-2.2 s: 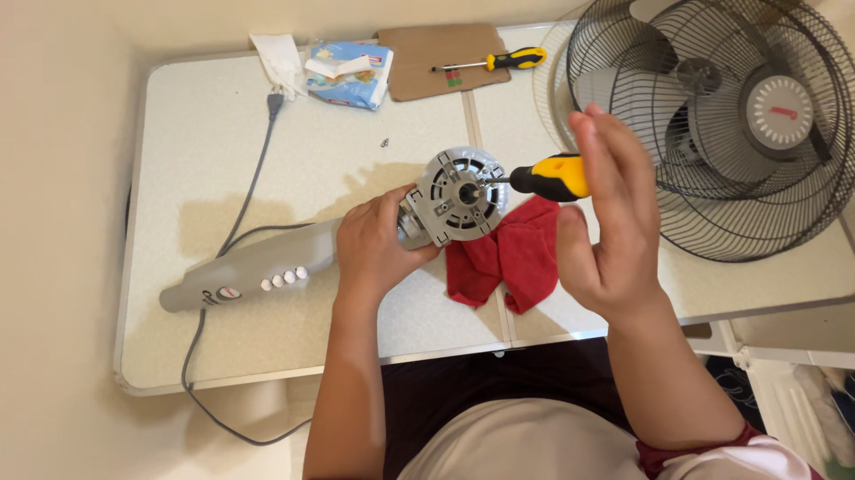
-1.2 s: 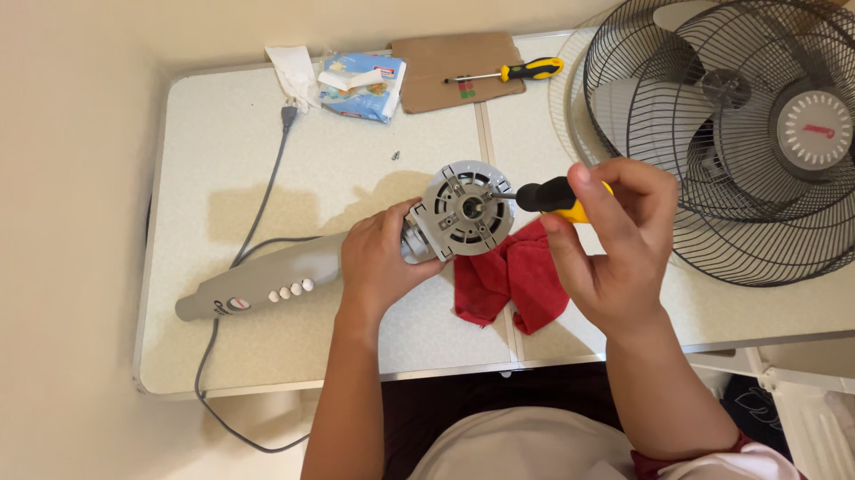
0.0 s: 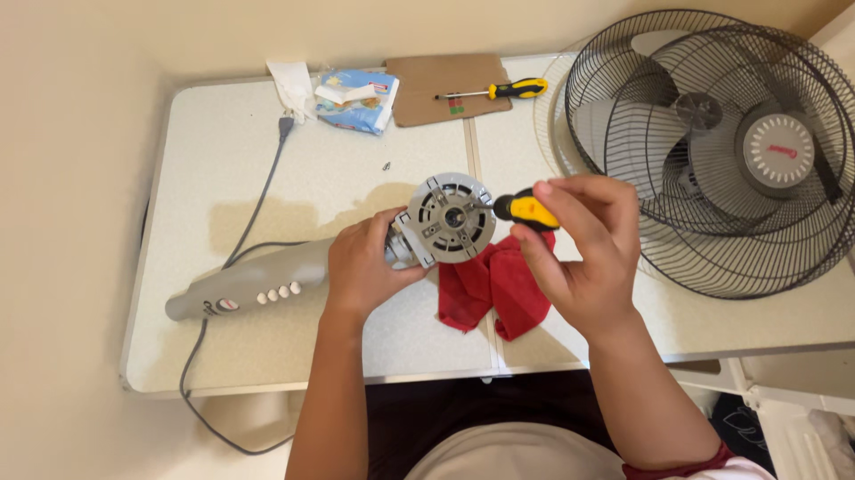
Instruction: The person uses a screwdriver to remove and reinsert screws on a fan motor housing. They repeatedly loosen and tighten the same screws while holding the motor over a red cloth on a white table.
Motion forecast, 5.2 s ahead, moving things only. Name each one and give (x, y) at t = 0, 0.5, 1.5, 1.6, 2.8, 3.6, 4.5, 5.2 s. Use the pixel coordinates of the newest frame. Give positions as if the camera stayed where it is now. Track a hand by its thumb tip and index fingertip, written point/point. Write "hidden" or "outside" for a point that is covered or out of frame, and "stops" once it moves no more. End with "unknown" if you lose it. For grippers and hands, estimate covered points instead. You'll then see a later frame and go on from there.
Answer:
yellow and black screwdriver: (521, 208) (518, 197) (523, 179) (520, 179) (527, 184) (535, 205) (588, 182) (559, 192)
right hand: (517, 223)/(540, 183) (508, 219)/(534, 167) (546, 196)/(548, 146) (518, 191)/(542, 142) (545, 209)/(559, 151) (515, 230)/(549, 172) (615, 179)/(644, 154) (550, 199)/(601, 167)

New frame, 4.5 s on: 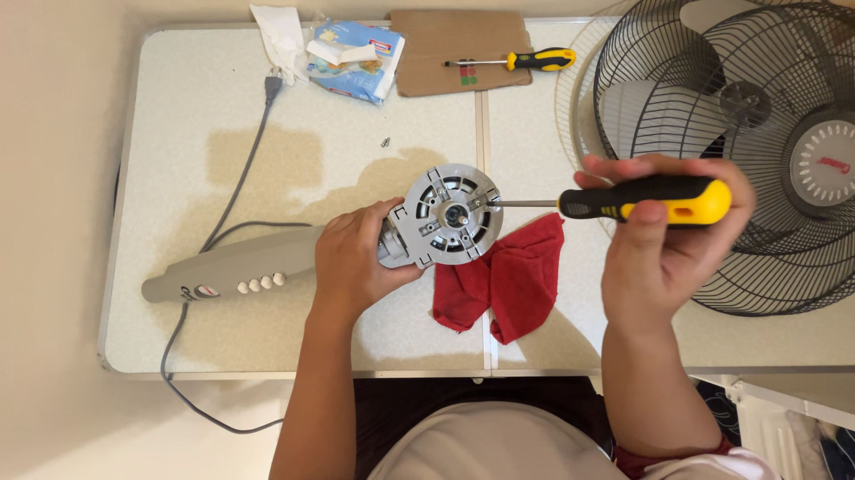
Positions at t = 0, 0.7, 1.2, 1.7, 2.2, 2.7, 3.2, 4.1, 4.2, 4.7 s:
yellow and black screwdriver: (615, 201) (579, 213) (533, 215) (507, 187) (492, 146) (488, 119) (485, 125) (476, 129) stops
right hand: (649, 204)/(687, 174) (568, 220)/(634, 189) (527, 240)/(552, 177) (516, 204)/(504, 148) (487, 156)/(476, 82) (486, 123)/(488, 46) (495, 120)/(488, 49) (488, 126)/(473, 54) (464, 127)/(469, 61) (476, 117)/(469, 53)

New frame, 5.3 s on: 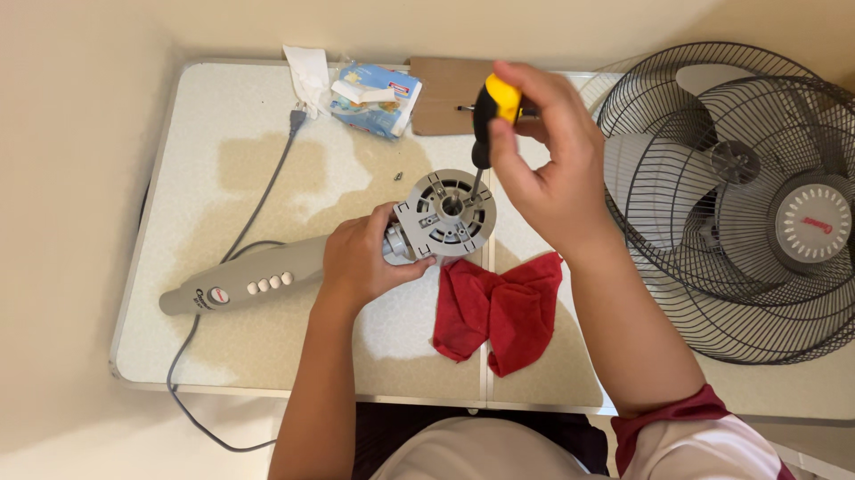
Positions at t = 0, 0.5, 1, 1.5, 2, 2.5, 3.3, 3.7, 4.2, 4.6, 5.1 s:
left hand: (429, 263)/(398, 208) (428, 266)/(406, 181) (463, 255)/(442, 188) stops
right hand: (499, 126)/(505, 74) (479, 127)/(483, 72) (475, 123)/(474, 72) (469, 121)/(487, 63) (477, 121)/(480, 63) (459, 129)/(475, 80) (473, 124)/(473, 69) (494, 123)/(481, 68) (488, 122)/(475, 70) (493, 122)/(485, 81) (485, 119)/(470, 62)

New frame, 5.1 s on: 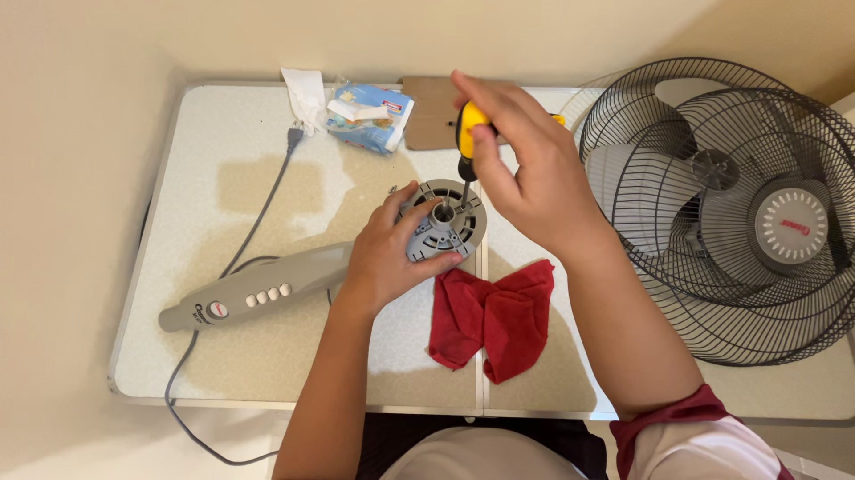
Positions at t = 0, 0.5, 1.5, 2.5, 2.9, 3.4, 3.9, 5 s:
right hand: (477, 136)/(461, 83) (460, 132)/(451, 81) (463, 135)/(469, 84) (455, 165)/(484, 36) (427, 124)/(410, 85) (462, 89)/(442, 45) (437, 94)/(415, 107) (455, 71)/(444, 95)

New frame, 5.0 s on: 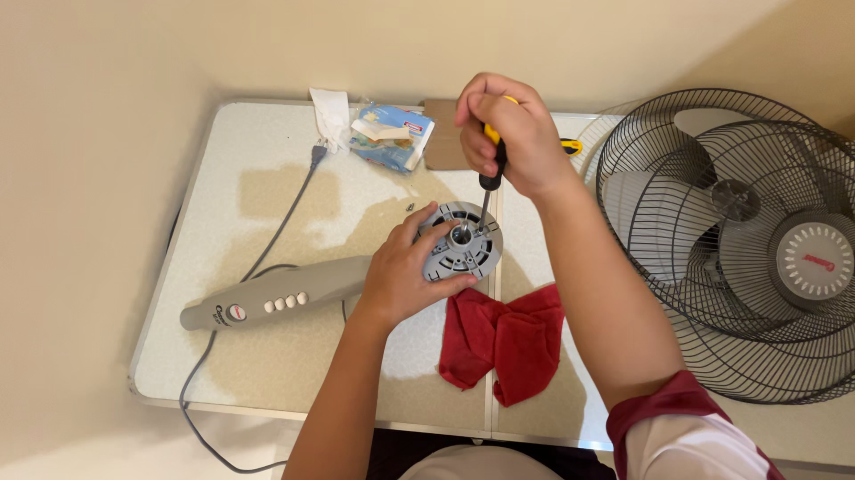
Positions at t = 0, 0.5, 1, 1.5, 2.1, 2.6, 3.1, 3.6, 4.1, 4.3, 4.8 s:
right hand: (474, 95)/(463, 117) (502, 89)/(488, 104) (467, 114)/(435, 83) (479, 78)/(493, 120) (471, 101)/(456, 106) (498, 100)/(468, 140) (497, 95)/(503, 132) (506, 89)/(505, 131) (490, 90)/(481, 120) (487, 94)/(463, 94) (464, 108)/(484, 142)

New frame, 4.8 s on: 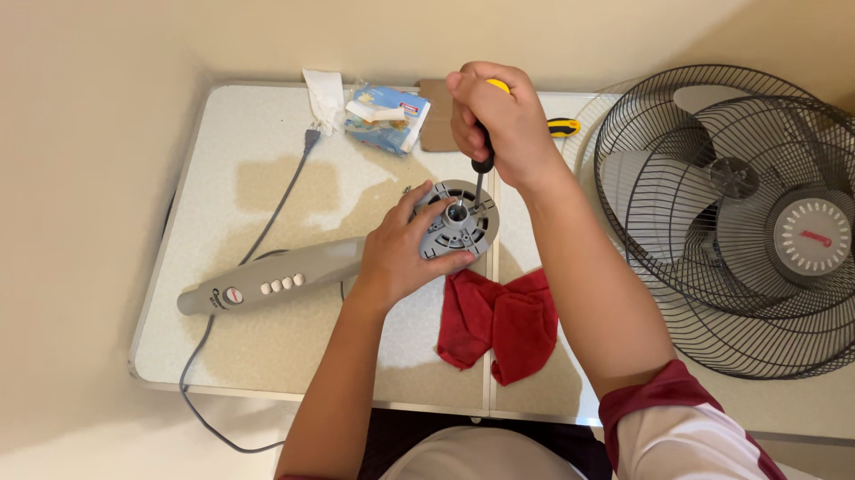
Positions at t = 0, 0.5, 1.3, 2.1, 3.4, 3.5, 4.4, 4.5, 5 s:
grey fan motor housing with stand column: (449, 225) (450, 227) (448, 226) (453, 228) (451, 230) (451, 230) (454, 238) (455, 241) (463, 261)
yellow and black screwdriver: (484, 153) (490, 153) (506, 140) (511, 144) (511, 247) (509, 246) (510, 258) (512, 262) (539, 264)
left hand: (470, 262)/(447, 203) (471, 265)/(448, 204) (471, 265)/(449, 201) (472, 265)/(453, 203) (473, 266)/(454, 205) (473, 267)/(452, 204) (475, 280)/(453, 209) (474, 285)/(452, 204) (473, 307)/(458, 232)
right hand: (457, 82)/(478, 119) (480, 57)/(489, 102) (513, 61)/(512, 70) (483, 141)/(505, 93) (503, 261)/(480, 211) (501, 261)/(480, 211) (494, 273)/(484, 219) (496, 278)/(485, 223) (509, 264)/(513, 226)

